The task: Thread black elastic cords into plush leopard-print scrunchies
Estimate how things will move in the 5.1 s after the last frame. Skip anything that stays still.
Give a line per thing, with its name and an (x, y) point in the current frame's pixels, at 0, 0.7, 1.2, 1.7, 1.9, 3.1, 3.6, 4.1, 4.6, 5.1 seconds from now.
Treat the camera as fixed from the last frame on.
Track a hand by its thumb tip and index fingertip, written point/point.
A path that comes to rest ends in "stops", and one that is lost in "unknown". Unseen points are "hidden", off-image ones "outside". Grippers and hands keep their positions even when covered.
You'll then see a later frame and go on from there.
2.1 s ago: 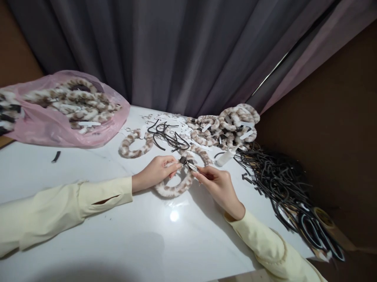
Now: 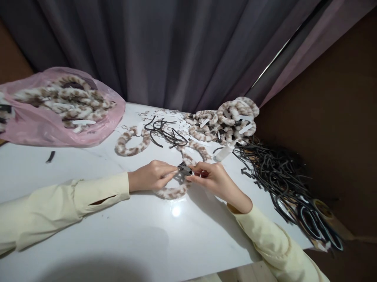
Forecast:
leopard-print plush scrunchie with black-wrapped ends: (171, 183) (171, 181) (171, 181) (171, 182) (171, 182) (172, 194) (174, 194) (174, 194) (173, 197) (173, 200)
left hand: (176, 173)/(179, 175) (178, 171)/(179, 173) (177, 170)/(179, 173) (178, 170)/(179, 173) (178, 170)/(177, 175) (181, 173)/(179, 180) (182, 175)/(181, 182) (184, 176)/(181, 183) (173, 170)/(181, 174) (191, 177)/(188, 188)
right hand: (187, 177)/(194, 179) (188, 175)/(195, 178) (189, 175)/(195, 178) (190, 176)/(196, 179) (190, 176)/(195, 179) (186, 180)/(181, 174) (186, 180)/(182, 177) (187, 182)/(184, 180) (189, 184)/(185, 182) (190, 186)/(182, 180)

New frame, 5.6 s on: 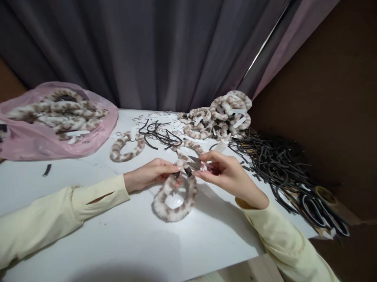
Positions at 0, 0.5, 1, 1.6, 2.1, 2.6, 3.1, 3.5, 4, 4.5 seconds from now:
leopard-print plush scrunchie with black-wrapped ends: (174, 196) (176, 190) (175, 191) (177, 189) (180, 185) (180, 184) (180, 180) (181, 180) (183, 180) (184, 178)
pink-handled thread snips: (202, 164) (194, 176) (193, 176) (193, 176) (191, 177) (186, 174) (183, 170) (190, 173) (191, 174) (193, 168)
left hand: (183, 169)/(183, 179) (179, 164)/(183, 169) (180, 163)/(183, 169) (180, 163)/(182, 168) (180, 163)/(180, 167) (179, 161)/(181, 167) (176, 159)/(179, 164) (177, 159)/(181, 162) (178, 160)/(182, 163) (175, 160)/(180, 163)
right hand: (195, 175)/(195, 164) (191, 180)/(190, 180) (189, 180)/(189, 179) (189, 180)/(189, 180) (186, 177)/(188, 181) (187, 178)/(182, 172) (183, 176)/(181, 172) (188, 175)/(185, 171) (188, 174)/(187, 176) (190, 171)/(193, 176)

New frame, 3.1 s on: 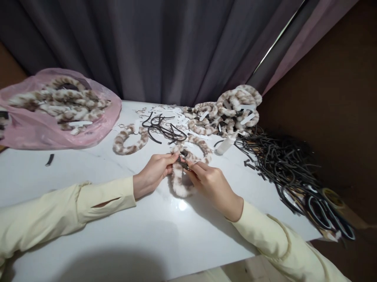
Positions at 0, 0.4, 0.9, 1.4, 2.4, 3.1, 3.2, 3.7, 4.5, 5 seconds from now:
leopard-print plush scrunchie with black-wrapped ends: (184, 175) (185, 176) (187, 176) (188, 173) (188, 174) (188, 174) (188, 175) (188, 175) (185, 171) (185, 167)
pink-handled thread snips: (187, 166) (195, 169) (196, 170) (198, 165) (196, 159) (198, 161) (197, 165) (194, 166) (184, 164) (185, 162)
right hand: (188, 171)/(186, 167) (193, 172)/(190, 167) (193, 171)/(191, 172) (195, 167)/(198, 172) (191, 163)/(194, 162) (194, 166)/(198, 167) (192, 168)/(196, 171) (189, 170)/(191, 173) (187, 171)/(183, 164) (184, 164)/(186, 170)

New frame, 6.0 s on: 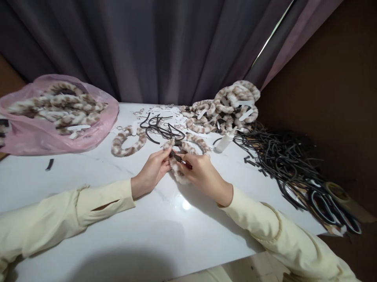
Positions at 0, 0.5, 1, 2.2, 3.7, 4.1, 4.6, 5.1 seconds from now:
leopard-print plush scrunchie with black-wrapped ends: (178, 164) (178, 166) (178, 166) (182, 168) (183, 176) (184, 178) (182, 182) (165, 172)
pink-handled thread snips: (181, 161) (183, 161) (183, 162) (182, 157) (196, 164) (198, 165) (205, 140) (204, 145)
left hand: (176, 147)/(179, 151) (178, 148)/(176, 157) (178, 150)/(175, 157) (178, 151)/(179, 153) (177, 153)/(182, 155) (179, 154)/(183, 156) (180, 146)/(188, 156) (173, 136)/(176, 144)
right hand: (182, 163)/(183, 168) (180, 164)/(184, 170) (180, 165)/(184, 171) (181, 160)/(192, 166) (193, 166)/(200, 175) (194, 167)/(205, 174) (201, 145)/(200, 139) (201, 151)/(199, 139)

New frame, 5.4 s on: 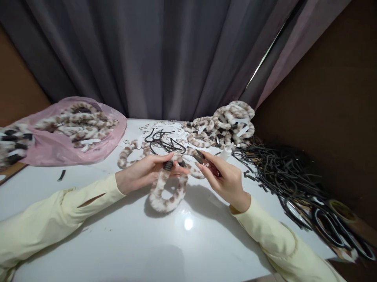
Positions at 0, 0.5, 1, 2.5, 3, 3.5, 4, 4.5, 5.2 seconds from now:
leopard-print plush scrunchie with black-wrapped ends: (168, 187) (170, 198) (159, 205) outside stops
pink-handled thread snips: (203, 160) (203, 160) (203, 161) (209, 182) (249, 186) stops
left hand: (175, 154)/(177, 164) (177, 159)/(176, 169) (173, 172)/(165, 186) unknown
right hand: (200, 166)/(199, 153) (200, 167)/(198, 153) (194, 163)/(195, 158) (213, 185)/(209, 183) (254, 190)/(253, 184) (233, 179)/(230, 180) (76, 224)/(93, 216) (92, 205)/(91, 219) (72, 220)/(80, 228)

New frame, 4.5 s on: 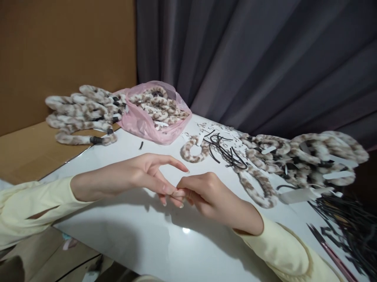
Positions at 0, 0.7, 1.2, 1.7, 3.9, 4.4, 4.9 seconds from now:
leopard-print plush scrunchie: (257, 186) (257, 186) (257, 186) (257, 186) (257, 186) (257, 186) (265, 189)
left hand: (179, 191)/(190, 171) (179, 193)/(190, 175) (179, 193)/(192, 174) (176, 200)/(189, 181) (216, 168)/(218, 167) (216, 170)/(221, 166) (220, 173)/(220, 173)
right hand: (184, 192)/(182, 205) (177, 201)/(176, 209) (186, 199)/(183, 211) (184, 196)/(185, 209) (202, 206)/(191, 189) (265, 197)/(254, 191) (267, 203)/(256, 190)

